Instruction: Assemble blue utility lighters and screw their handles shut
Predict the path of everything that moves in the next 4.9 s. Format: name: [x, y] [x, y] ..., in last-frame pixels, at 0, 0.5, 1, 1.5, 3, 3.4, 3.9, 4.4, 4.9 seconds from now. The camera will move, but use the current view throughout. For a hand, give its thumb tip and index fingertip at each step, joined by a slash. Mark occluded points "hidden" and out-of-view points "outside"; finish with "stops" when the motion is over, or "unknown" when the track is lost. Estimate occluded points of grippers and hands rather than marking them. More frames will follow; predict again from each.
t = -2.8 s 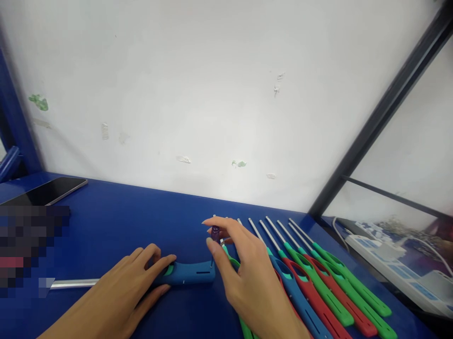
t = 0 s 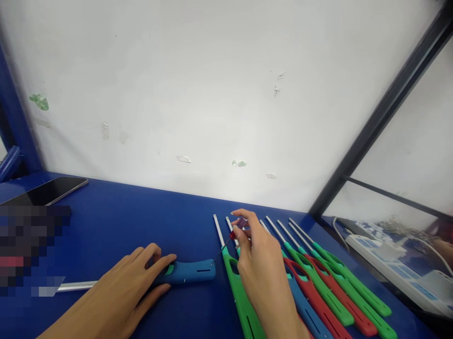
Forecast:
blue utility lighter: [167, 274] [167, 272] [167, 273] [167, 273] [167, 272] [167, 272] [167, 267] [166, 258] [166, 262]
small purple-handled screwdriver: [234, 234] [237, 234] [223, 235] [226, 236] [224, 235] [223, 238] hidden hidden hidden
left hand: [166, 275]/[175, 259] [165, 273]/[176, 260] [164, 271]/[175, 259] [162, 269]/[174, 259] [160, 275]/[175, 260] [162, 274]/[176, 260] [161, 265]/[174, 252] [161, 259]/[170, 240] [162, 265]/[172, 246]
right hand: [241, 227]/[229, 216] [243, 227]/[233, 219] [225, 229]/[209, 228] [223, 232]/[208, 230] [225, 231]/[213, 228] [228, 226]/[209, 223] [230, 237]/[217, 246] [216, 244]/[216, 259] [216, 254]/[211, 268]

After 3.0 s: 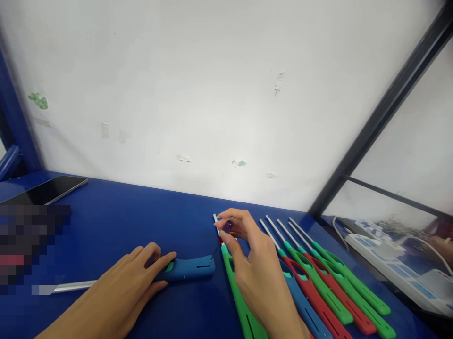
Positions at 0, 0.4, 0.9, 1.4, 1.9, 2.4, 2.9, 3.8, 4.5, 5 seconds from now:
blue utility lighter: [166, 271] [166, 271] [167, 266] [166, 257] [166, 261] [167, 261] [165, 258] [164, 252] [168, 257] [168, 258]
tiny silver screw: hidden hidden [214, 258] hidden hidden hidden hidden [211, 235] hidden hidden
left hand: [160, 274]/[175, 259] [162, 273]/[175, 259] [160, 264]/[174, 251] [160, 258]/[170, 239] [161, 264]/[171, 245] [162, 264]/[172, 243] [161, 263]/[171, 241] [159, 256]/[168, 235] [162, 261]/[174, 240] [159, 263]/[175, 243]
right hand: [224, 230]/[213, 227] [227, 225]/[208, 222] [230, 236]/[216, 245] [216, 243]/[216, 258] [216, 253]/[211, 267] [216, 249]/[213, 257] [210, 254]/[214, 242] [223, 230]/[207, 236] [222, 229]/[203, 242] [220, 232]/[203, 246]

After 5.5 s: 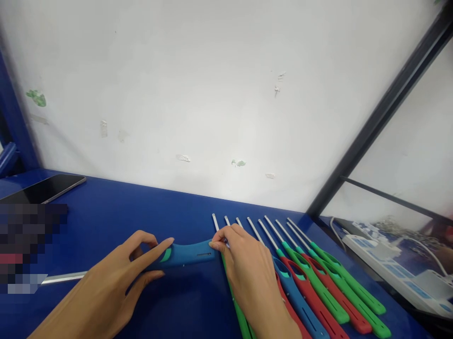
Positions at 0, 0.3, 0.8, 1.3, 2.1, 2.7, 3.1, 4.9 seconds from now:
blue utility lighter: [166, 257] [169, 261] [162, 264] [154, 248] [173, 257] [184, 261] [192, 252] [168, 286]
small purple-handled screwdriver: hidden hidden hidden hidden [234, 246] [251, 247] [259, 243] [225, 266]
tiny silver screw: hidden hidden [209, 248] [201, 268] [196, 271] [196, 271] [196, 271] hidden
left hand: [157, 262]/[174, 243] [160, 266]/[175, 245] [159, 265]/[168, 250] [148, 251]/[154, 233] unknown
right hand: [220, 234]/[209, 246] [221, 233]/[209, 249] [217, 237]/[211, 252] [206, 259]/[200, 270] [209, 228]/[205, 241] [216, 225]/[216, 241] [223, 221]/[224, 241] [199, 292]/[198, 245]

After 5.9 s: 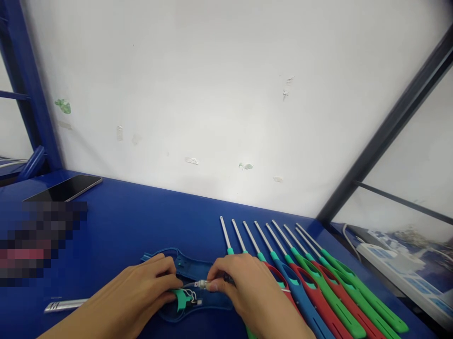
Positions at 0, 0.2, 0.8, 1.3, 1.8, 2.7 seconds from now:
blue utility lighter: [180, 302] [180, 302] [177, 306] [176, 307] [168, 311] [168, 311]
small purple-handled screwdriver: [229, 276] [229, 273] [229, 267] [227, 264] [257, 258] [226, 268]
clear gas cartridge: [211, 284] [212, 281] [210, 271] [209, 267] [238, 255] [205, 268]
left hand: [176, 283]/[178, 299] [182, 293]/[178, 286] [170, 277]/[178, 297] [167, 274]/[178, 293] [168, 269]/[169, 288] [172, 256]/[172, 277]
right hand: [211, 284]/[202, 292] [212, 281]/[203, 282] [209, 270]/[200, 273] [210, 265]/[200, 268] [231, 249]/[222, 258] [204, 265]/[195, 270]

